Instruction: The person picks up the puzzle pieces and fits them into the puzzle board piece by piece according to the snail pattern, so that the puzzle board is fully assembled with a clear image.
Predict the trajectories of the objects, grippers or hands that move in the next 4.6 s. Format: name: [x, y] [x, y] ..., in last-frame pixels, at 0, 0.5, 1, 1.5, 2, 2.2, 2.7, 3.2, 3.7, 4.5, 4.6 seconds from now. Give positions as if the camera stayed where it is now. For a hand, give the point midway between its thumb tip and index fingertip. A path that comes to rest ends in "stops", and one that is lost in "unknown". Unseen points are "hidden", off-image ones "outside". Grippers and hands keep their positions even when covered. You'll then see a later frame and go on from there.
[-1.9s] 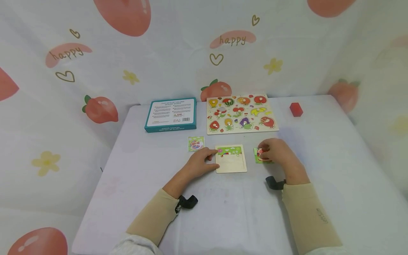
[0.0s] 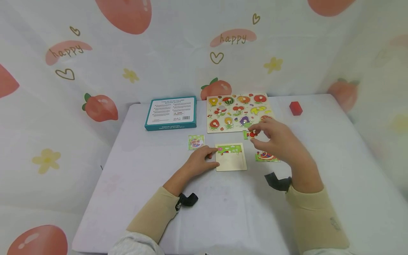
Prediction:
green and red jigsaw edge piece: [249, 135] [235, 140] [225, 148] [223, 153] stops
right hand: [250, 137] [234, 143] [224, 151] [221, 155] [222, 157] [222, 159] [223, 158] [234, 150] [248, 146] [266, 146] [266, 148]

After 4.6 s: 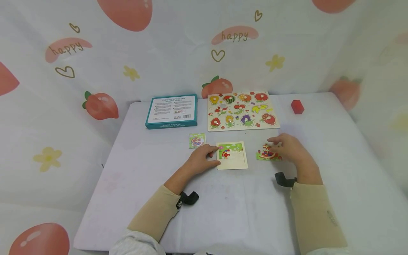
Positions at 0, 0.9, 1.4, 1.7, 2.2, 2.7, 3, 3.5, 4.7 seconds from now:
red and white jigsaw center piece: [267, 148] [268, 147] [268, 145] [267, 141] [261, 136] [249, 137] [241, 140] [233, 145] [232, 155]
right hand: [267, 147] [267, 149] [268, 146] [267, 142] [262, 136] [250, 137] [242, 140] [233, 146] [231, 158]

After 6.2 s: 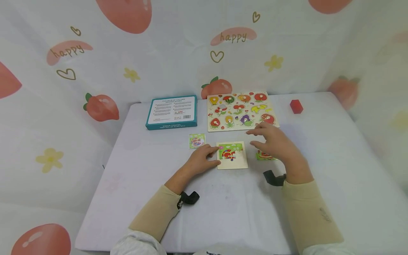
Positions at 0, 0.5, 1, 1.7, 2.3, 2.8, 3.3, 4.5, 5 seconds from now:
pale green jigsaw edge piece with red tab: hidden [275, 149] [275, 149] [275, 148] [275, 148] [275, 146] [275, 136] [255, 136] [243, 144]
right hand: [248, 140] [261, 136] [272, 140] [276, 151] [275, 152] [276, 148] [277, 139] [258, 139] [246, 146]

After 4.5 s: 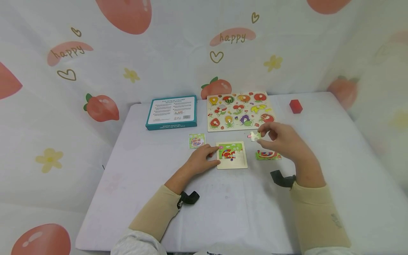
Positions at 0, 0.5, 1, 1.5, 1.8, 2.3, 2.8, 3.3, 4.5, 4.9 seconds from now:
pale green jigsaw edge piece with red tab: [254, 136] [243, 144] [239, 151] stops
right hand: [257, 139] [246, 146] [240, 153] [238, 155] [235, 156] [237, 157] [236, 156] [236, 158] [249, 150] [256, 153]

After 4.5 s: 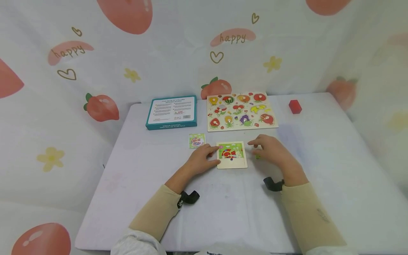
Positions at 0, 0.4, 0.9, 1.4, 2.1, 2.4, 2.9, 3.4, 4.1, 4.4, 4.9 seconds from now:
green jigsaw corner piece with purple tab: [258, 157] [258, 157] [259, 155] [259, 154] [261, 153] [262, 151] [263, 144] [260, 137] [239, 140] [233, 143] [226, 152]
right hand: [249, 150] [256, 153] [258, 157] [258, 158] [259, 157] [261, 156] [262, 148] [258, 140] [237, 141] [230, 145] [224, 154]

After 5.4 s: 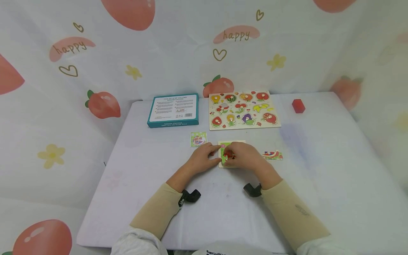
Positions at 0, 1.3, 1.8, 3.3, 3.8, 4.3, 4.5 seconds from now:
right hand: [223, 161] [224, 161] [231, 151] [273, 152] [271, 159] stops

